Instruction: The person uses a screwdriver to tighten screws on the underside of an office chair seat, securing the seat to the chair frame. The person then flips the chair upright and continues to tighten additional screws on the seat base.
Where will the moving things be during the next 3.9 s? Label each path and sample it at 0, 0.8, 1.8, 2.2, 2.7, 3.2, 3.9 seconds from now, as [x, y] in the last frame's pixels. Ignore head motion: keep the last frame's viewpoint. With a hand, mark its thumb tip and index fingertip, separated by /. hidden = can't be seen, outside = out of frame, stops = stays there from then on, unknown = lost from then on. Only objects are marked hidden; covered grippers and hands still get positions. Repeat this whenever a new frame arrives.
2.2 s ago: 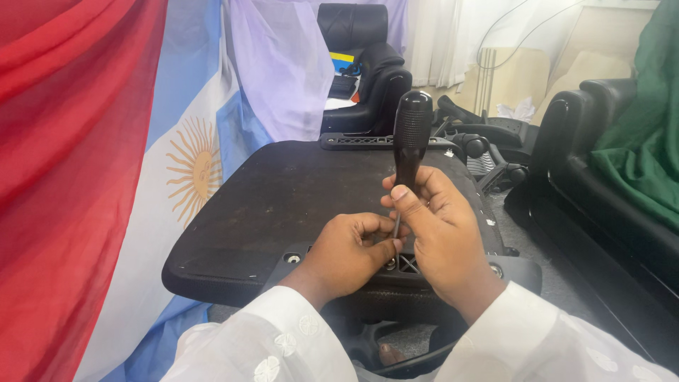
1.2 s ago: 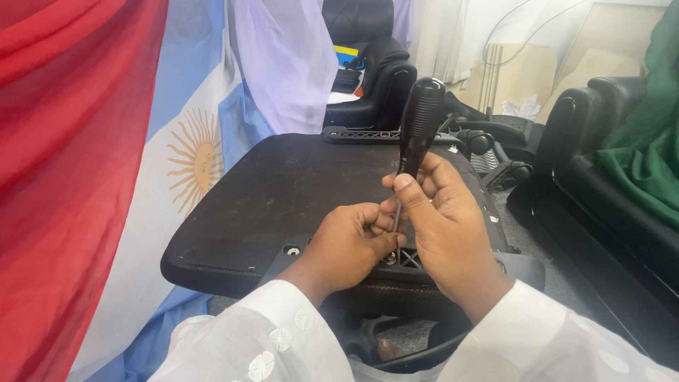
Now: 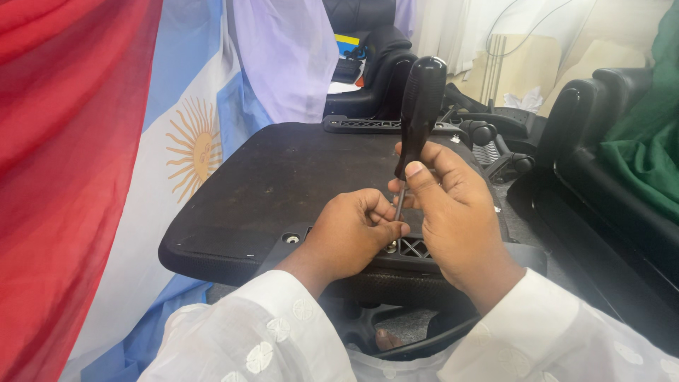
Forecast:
left hand: [407, 230]/[395, 230] [406, 228]/[396, 227] [405, 226]/[394, 227] [406, 218]/[406, 219] [408, 222]/[397, 227] [404, 221]/[399, 221] [406, 227]/[400, 214]
right hand: [411, 164]/[395, 151] [404, 163]/[404, 142] [394, 169]/[398, 148] [402, 165]/[398, 139] [399, 169]/[398, 143] [397, 168]/[401, 150] [392, 169]/[401, 134]

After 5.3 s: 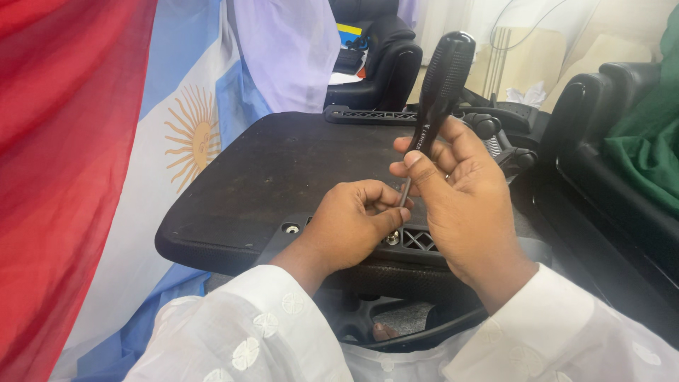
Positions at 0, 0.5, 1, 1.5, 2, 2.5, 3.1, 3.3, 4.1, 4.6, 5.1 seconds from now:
black-handled screwdriver: [428, 126] [421, 128] [432, 127] [428, 126] [423, 124] [424, 125] [429, 124] [428, 123] [424, 123] [442, 126] [424, 120]
right hand: [410, 157]/[416, 120] [399, 163]/[404, 139] [402, 161]/[406, 133] [407, 159]/[414, 125] [399, 167]/[403, 142] [412, 160]/[408, 133] [413, 157]/[413, 128] [404, 160]/[411, 132] [402, 160]/[409, 136] [410, 149]/[415, 126] [410, 145]/[407, 127]

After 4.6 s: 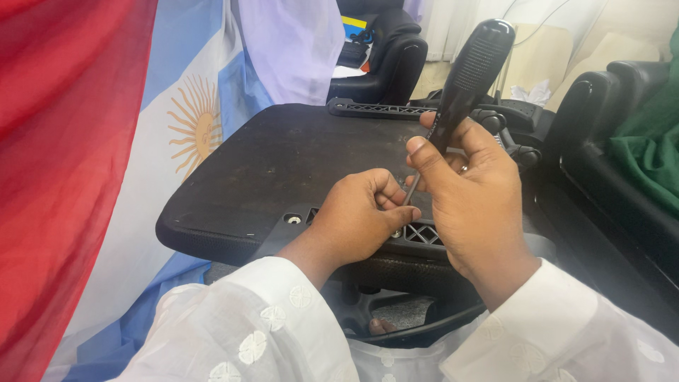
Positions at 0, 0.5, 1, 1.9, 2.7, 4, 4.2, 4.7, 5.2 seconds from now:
black-handled screwdriver: [448, 120] [429, 114] [421, 113] [462, 120] [440, 113] [446, 113] [444, 112] [450, 121] [436, 113]
left hand: [417, 215]/[402, 213] [415, 216]/[414, 212] [420, 218]/[401, 219] [421, 224]/[405, 215] [414, 228]/[406, 223] [396, 233]/[413, 217] [404, 228]/[406, 218] [398, 230]/[414, 213] [410, 227]/[402, 224]
right hand: [414, 144]/[420, 120] [415, 139]/[412, 121] [421, 135]/[413, 114] [424, 130]/[428, 108] [413, 139]/[423, 109] [424, 135]/[431, 103] [428, 137]/[429, 106] [405, 142]/[427, 99] [407, 141]/[415, 111]

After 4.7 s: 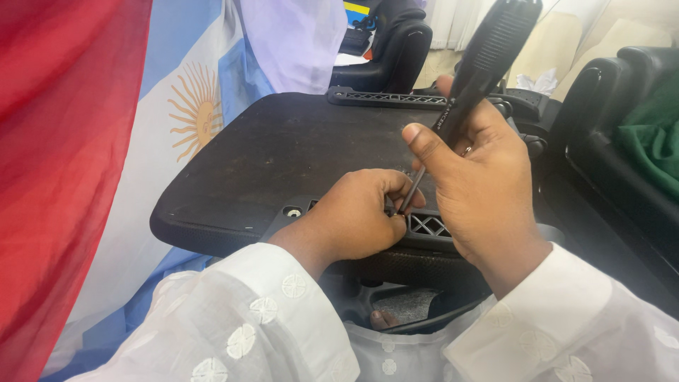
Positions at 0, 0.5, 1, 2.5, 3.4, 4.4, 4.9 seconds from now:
black-handled screwdriver: [458, 107] [444, 99] [440, 100] [447, 98] [496, 105] [486, 128] [502, 128]
small metal screw: [399, 213] hidden hidden hidden [393, 179] hidden hidden
left hand: [402, 222]/[419, 205] [414, 220]/[405, 216] [404, 222]/[416, 207] [406, 220]/[414, 208] [385, 158]/[388, 154] [420, 214]/[392, 212] [382, 191]/[364, 204]
right hand: [411, 130]/[434, 85] [413, 128]/[421, 98] [414, 123]/[420, 91] [427, 123]/[444, 80] [478, 115]/[476, 97] [492, 130]/[479, 132] [505, 130]/[495, 129]

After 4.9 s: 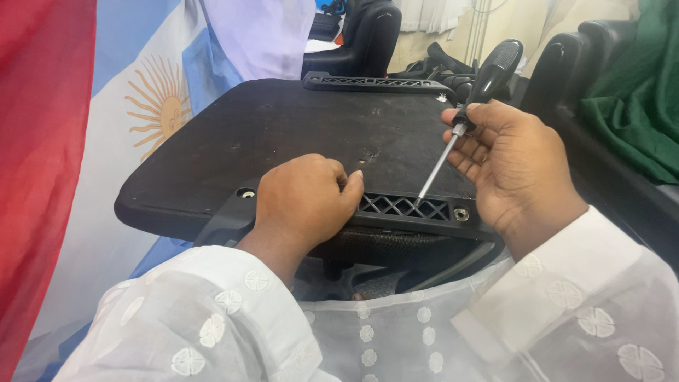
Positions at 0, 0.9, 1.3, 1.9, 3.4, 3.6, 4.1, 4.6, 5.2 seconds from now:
black-handled screwdriver: [473, 106] [420, 154] [381, 169] [402, 184] [530, 176] [521, 180] [570, 234] [613, 292] [569, 177]
black office chair seat: [302, 143] [317, 138] [311, 138] [303, 137] [200, 163] stops
black armrest with lattice bracket: [366, 214] [289, 201] [287, 202] [323, 196] [498, 167] [499, 160] [528, 229] [556, 294] hidden
small metal screw: hidden hidden hidden hidden hidden hidden hidden [226, 212] [250, 206]
left hand: [357, 177]/[340, 191] [173, 131]/[182, 151] [197, 163]/[185, 178] [207, 161]/[201, 181] [454, 204]/[402, 178] [492, 207]/[425, 190] [225, 164]/[232, 183] [231, 169]/[243, 192] [231, 160]/[261, 181]
right hand: [476, 108]/[466, 108] [427, 143]/[404, 147] [340, 214]/[371, 194] [395, 238]/[422, 208] [481, 170]/[486, 166] [491, 157]/[501, 158] [541, 250]/[544, 234] [604, 275]/[589, 276] [588, 130]/[558, 147]

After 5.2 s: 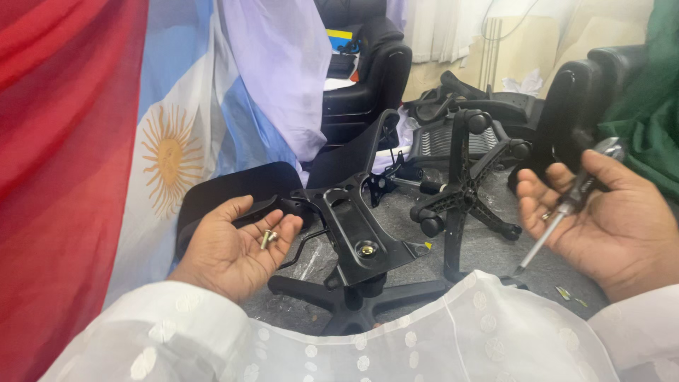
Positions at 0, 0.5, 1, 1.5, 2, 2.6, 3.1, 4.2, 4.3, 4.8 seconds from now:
black-handled screwdriver: [574, 198] [372, 255] [375, 257] [418, 245] [405, 242] [384, 261] [370, 262] [345, 262] [343, 258] [438, 185]
black office chair seat: [239, 194] [239, 194] [239, 194] [239, 194] [239, 194] [238, 205] [217, 185] [225, 175] [224, 164] [262, 135]
small metal screw: [267, 239] [313, 259] [362, 281] hidden hidden hidden hidden hidden hidden hidden
chair base with metal seat plate: [362, 251] [362, 251] [362, 251] [362, 251] [373, 240] [358, 242] [331, 221] [326, 224] [323, 223] [339, 238]
left hand: [250, 198]/[277, 215] [340, 217]/[358, 244] [293, 214]/[323, 211] [311, 253]/[307, 258] [311, 303]/[288, 278] [276, 288]/[264, 291] [256, 377]/[250, 379] [270, 224]/[269, 216] [266, 214]/[264, 206] [277, 196]/[282, 167]
right hand: [589, 152]/[560, 170] [372, 213]/[332, 233] [387, 232]/[350, 240] [402, 224]/[395, 237] [384, 263]/[408, 272] [361, 274]/[383, 280] [346, 277]/[364, 249] [329, 271]/[343, 251] [331, 268]/[345, 256] [424, 170]/[409, 186]

